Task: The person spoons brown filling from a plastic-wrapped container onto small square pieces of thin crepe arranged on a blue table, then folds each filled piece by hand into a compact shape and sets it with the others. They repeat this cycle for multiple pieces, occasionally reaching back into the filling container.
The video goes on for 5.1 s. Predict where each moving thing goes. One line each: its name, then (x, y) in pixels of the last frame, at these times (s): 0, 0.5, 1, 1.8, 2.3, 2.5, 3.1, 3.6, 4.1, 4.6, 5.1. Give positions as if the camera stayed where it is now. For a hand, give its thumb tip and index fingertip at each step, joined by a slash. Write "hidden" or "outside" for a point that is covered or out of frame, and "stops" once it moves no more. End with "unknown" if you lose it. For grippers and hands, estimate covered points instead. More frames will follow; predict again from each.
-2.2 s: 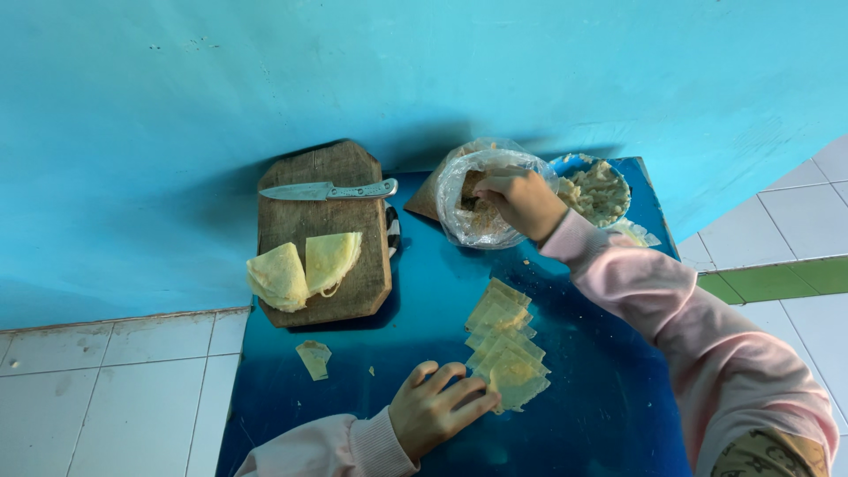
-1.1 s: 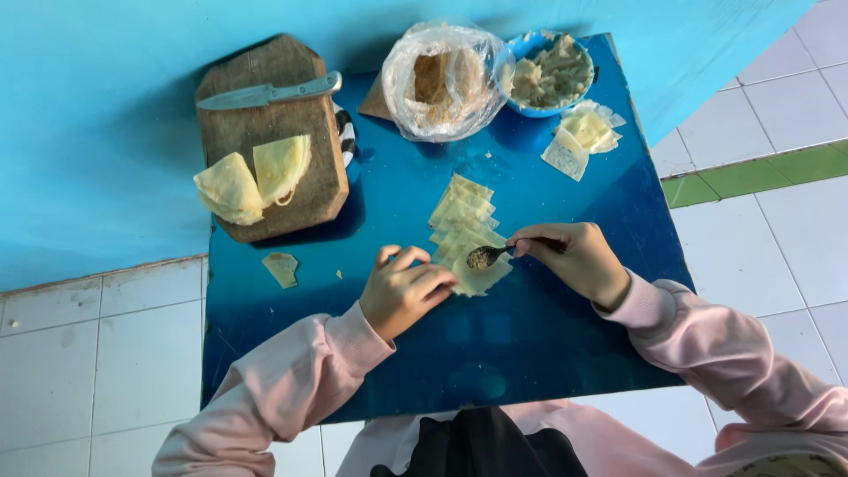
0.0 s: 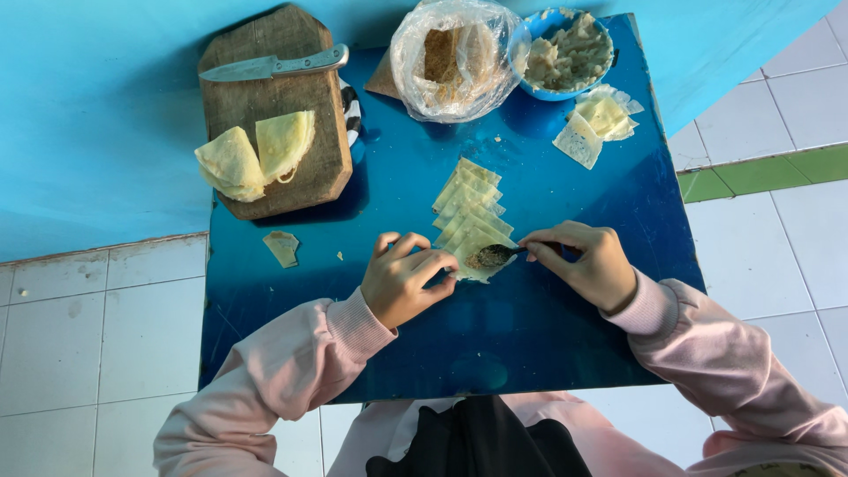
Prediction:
small dark spoon: (510, 252) (507, 254) (495, 92) (471, 54) (508, 166) (519, 226) (500, 251) (507, 243) (513, 255) (509, 254) (492, 67)
left hand: (454, 272)/(450, 271) (453, 272)/(450, 271) (457, 278)/(456, 270) (460, 289)/(459, 276) (454, 282)/(452, 276) (454, 275)/(449, 274) (454, 268)/(447, 266) (455, 267)/(449, 267) (453, 269)/(451, 268) (453, 274)/(453, 268) (463, 274)/(469, 264)
right hand: (533, 250)/(525, 239) (529, 253)/(520, 241) (528, 100)/(514, 84) (481, 46)/(476, 36) (534, 151)/(524, 149) (546, 219)/(537, 213) (534, 265)/(517, 250) (538, 259)/(528, 243) (548, 252)/(537, 242) (543, 248)/(532, 237) (516, 85)/(517, 69)

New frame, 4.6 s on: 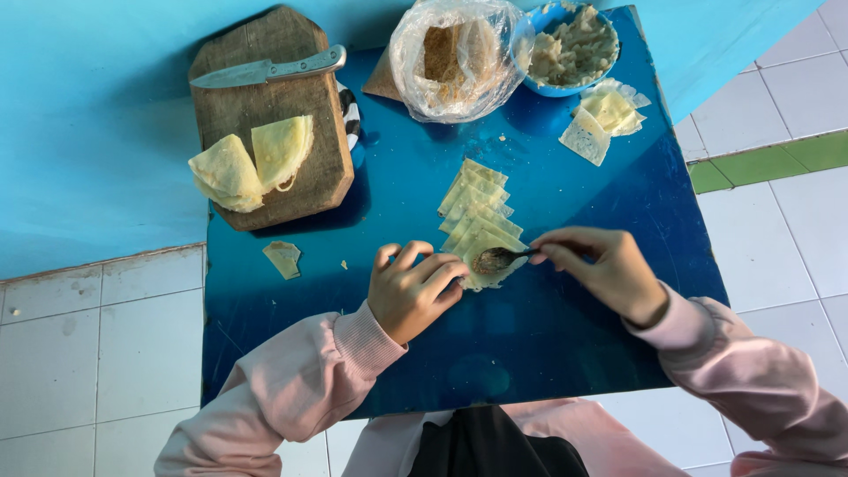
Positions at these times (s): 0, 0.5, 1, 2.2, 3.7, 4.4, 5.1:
small dark spoon: (517, 254) (494, 62) (447, 81) stops
left hand: (460, 277)/(461, 271) (471, 277)/(477, 267) (479, 285)/(480, 271) (473, 302)/(483, 282) (475, 300)/(481, 279) (492, 310)/(479, 281) (484, 278)/(477, 269)
right hand: (552, 247)/(539, 236) (519, 80)/(521, 63) (524, 243)/(514, 228) (510, 291)/(498, 270) (519, 294)/(501, 273) (508, 283)/(499, 266) (511, 284)/(492, 266)

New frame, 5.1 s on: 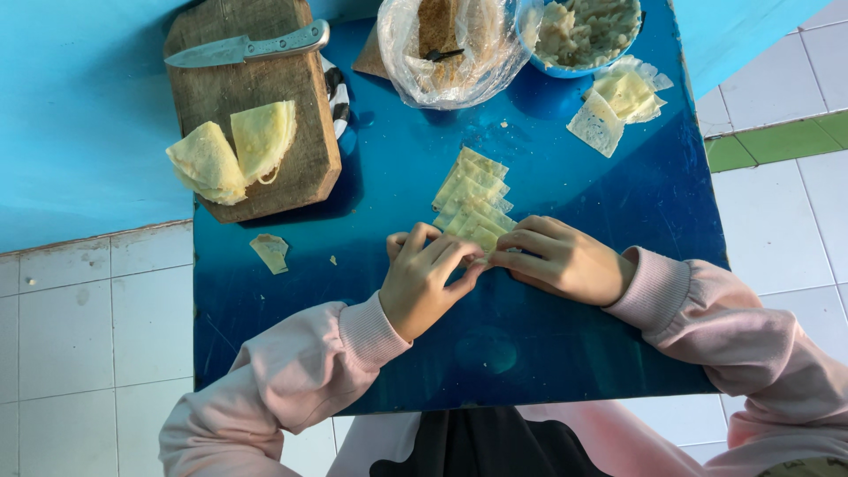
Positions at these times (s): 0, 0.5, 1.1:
right hand: (510, 275)/(491, 256) (503, 276)/(493, 255) (498, 258)/(491, 250)

